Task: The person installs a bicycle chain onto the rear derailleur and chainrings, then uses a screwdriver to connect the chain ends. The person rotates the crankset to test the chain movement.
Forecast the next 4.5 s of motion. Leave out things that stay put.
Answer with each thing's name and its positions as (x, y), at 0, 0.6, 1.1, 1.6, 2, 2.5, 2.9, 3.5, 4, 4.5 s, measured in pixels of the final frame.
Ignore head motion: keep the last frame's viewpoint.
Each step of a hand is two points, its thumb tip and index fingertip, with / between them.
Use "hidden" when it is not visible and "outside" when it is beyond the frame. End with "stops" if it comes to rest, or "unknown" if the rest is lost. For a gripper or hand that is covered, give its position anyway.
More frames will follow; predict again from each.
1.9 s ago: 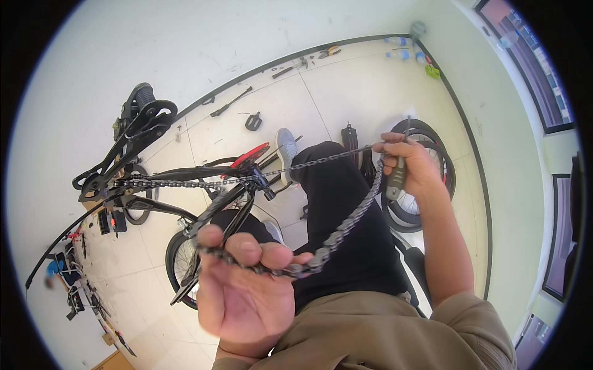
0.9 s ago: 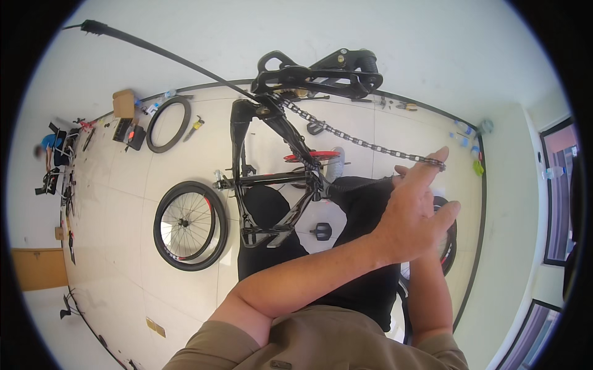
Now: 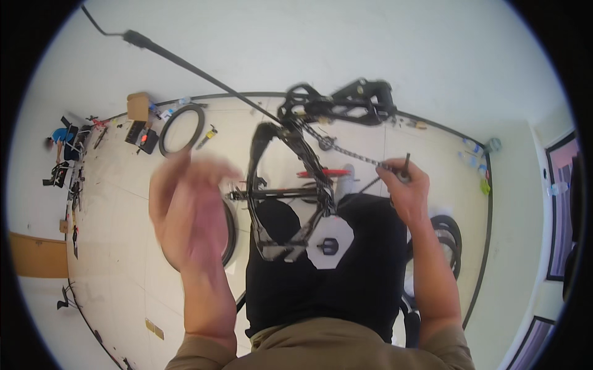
metal bicycle chain: (354, 155) (348, 151) (343, 154) (350, 157) (260, 153) (284, 93) (318, 131) (351, 140) (320, 151) (284, 150)
screwdriver with gray-green handle: (405, 170) (385, 178) (374, 182) (437, 189) (332, 70) (418, 37) (365, 206) (423, 220) (355, 215) (303, 198)
left hand: (189, 194)/(177, 145) (285, 139)/(257, 106) (260, 166)/(234, 145) (320, 142)/(304, 110) (316, 142)/(303, 105) (321, 130)/(304, 90) (322, 129)/(270, 106) (317, 112)/(321, 103) (309, 113)/(315, 104) (308, 107)/(293, 101)
right hand: (382, 170)/(383, 166) (369, 181)/(372, 178) (359, 185)/(356, 182) (395, 174)/(395, 160) (265, 111)/(255, 89) (313, 72)/(315, 46) (303, 155)/(272, 125) (363, 198)/(362, 168) (328, 211)/(316, 172) (292, 203)/(278, 160)

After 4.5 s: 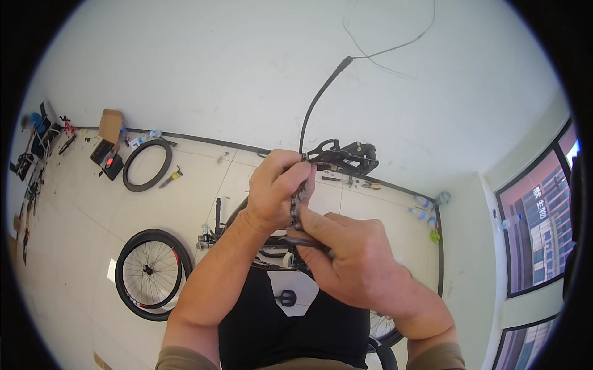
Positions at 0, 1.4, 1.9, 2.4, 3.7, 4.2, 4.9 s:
metal bicycle chain: (296, 203) (343, 145) (350, 207) (353, 209) (285, 203) (289, 214) (297, 207)
screwdriver with gray-green handle: (315, 244) (380, 129) (372, 130) hidden (318, 221) (319, 229) (333, 223)
left hand: (312, 170)/(311, 164) (272, 135)/(274, 131) (283, 188)/(297, 183) (260, 146)/(261, 143) (232, 154)/(242, 149) (244, 165)/(247, 168) (237, 174)/(241, 173)
right hand: (303, 248)/(298, 212) (361, 140)/(363, 139) (367, 149)/(370, 159) (373, 146)/(379, 150) (311, 224)/(311, 221) (312, 230)/(313, 227) (325, 218)/(324, 218)

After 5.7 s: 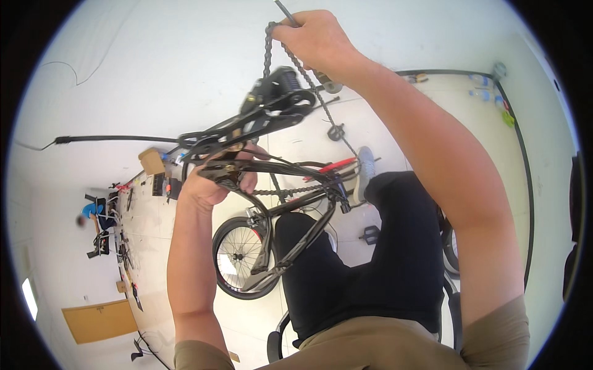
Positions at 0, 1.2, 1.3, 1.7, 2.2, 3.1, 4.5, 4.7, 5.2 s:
metal bicycle chain: (296, 65) (218, 105) (210, 102) (237, 177) (283, 171) (291, 167) (288, 134) (267, 144) (291, 141)
screwdriver with gray-green handle: (310, 55) (327, 169) (329, 174) (359, 184) (400, 152) (411, 161) (369, 195) (354, 201) (355, 192)
left hand: (244, 148)/(263, 149) (88, 114)/(140, 59) (82, 120)/(137, 64) (89, 175)/(128, 132) (140, 198)/(149, 155) (165, 198)/(173, 169) (171, 71)/(194, 75) (151, 79)/(176, 81) (190, 108)/(209, 107)
right hand: (271, 35)/(280, 42) (320, 183)/(318, 169) (323, 182)/(324, 171) (356, 168)/(355, 162) (379, 148)/(382, 145) (404, 130)/(401, 130) (358, 174)/(361, 172) (341, 173)/(344, 181) (356, 167)/(357, 170)

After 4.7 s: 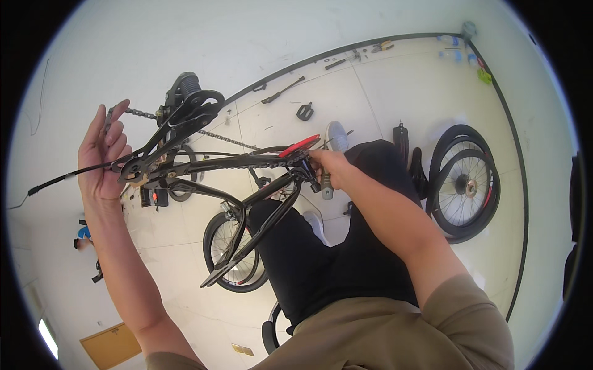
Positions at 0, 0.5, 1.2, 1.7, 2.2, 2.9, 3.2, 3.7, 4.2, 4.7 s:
metal bicycle chain: (222, 139) (248, 131) (270, 42) (206, 154) (218, 152) (146, 145) (165, 111) (225, 127) (213, 131) (205, 139)
screwdriver with gray-green handle: (326, 179) (327, 169) (344, 155) (323, 182) (330, 175) (331, 142) (347, 156) (338, 162) (337, 158) (335, 158)
left hand: (103, 107)/(127, 101) (144, 123)/(162, 117) (123, 135)/(132, 124) (54, 143)/(63, 127) (29, 162)/(38, 142) (64, 156)/(77, 139) (55, 162)/(66, 139) (49, 170)/(62, 143) (37, 184)/(45, 164) (44, 183)/(52, 165)
right hand: (309, 153)/(313, 160) (325, 144)/(327, 146) (340, 131)/(339, 123) (305, 163)/(303, 155) (311, 156)/(310, 146) (316, 142)/(319, 139) (346, 130)/(348, 127) (341, 133)/(335, 136) (333, 123)/(328, 130) (330, 123)/(328, 130)

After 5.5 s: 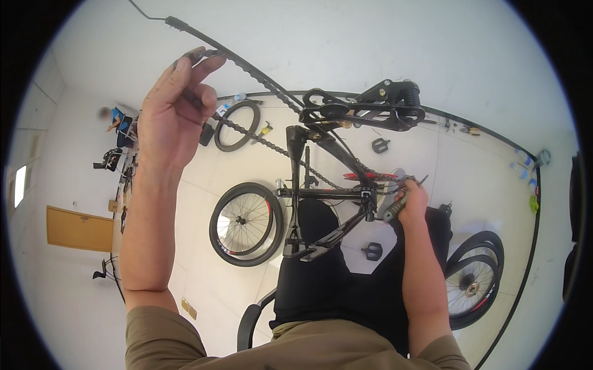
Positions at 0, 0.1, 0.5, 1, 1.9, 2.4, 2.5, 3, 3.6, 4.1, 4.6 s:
metal bicycle chain: (273, 146) (274, 147) (277, 154) (252, 87) (230, 79) (235, 194) (249, 232) (286, 194) (280, 199) (273, 174) (269, 153)
screwdriver with gray-green handle: (398, 205) (398, 204) (405, 209) (463, 155) (495, 159) (463, 203) (452, 212) (468, 220) (394, 217) (415, 194) (405, 196)
left hand: (179, 60)/(205, 52) (175, 63)/(201, 54) (131, 76)/(152, 61) (102, 80)/(123, 54) unknown
right hand: (406, 178)/(406, 179) (403, 178)/(405, 178) (420, 168)/(404, 180) (456, 113)/(455, 125) (525, 81)/(491, 108) (460, 163)/(450, 184) (442, 180)/(436, 194) (459, 195)/(450, 193) (393, 223)/(394, 230) (400, 191)/(399, 187) (393, 192)/(397, 188)

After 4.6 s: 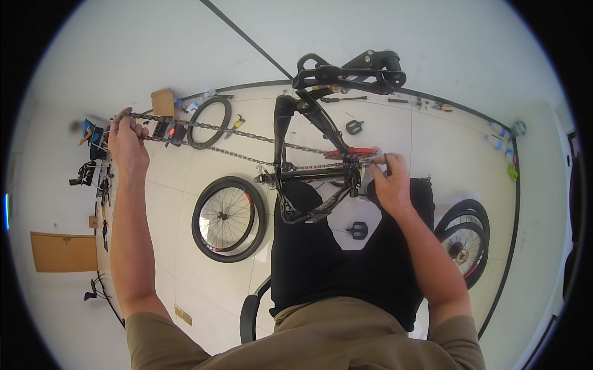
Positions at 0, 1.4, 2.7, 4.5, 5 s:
metal bicycle chain: (250, 136) (353, 135) (377, 107) (196, 122) (211, 118)
screwdriver with gray-green handle: (387, 168) (482, 167) (528, 95) (372, 136) (294, 114)
left hand: (129, 115)/(130, 107) (231, 131)/(242, 136) (270, 153)/(273, 154) (87, 47)/(102, 32) unknown
right hand: (375, 166)/(378, 161) (478, 136)/(481, 125) unknown

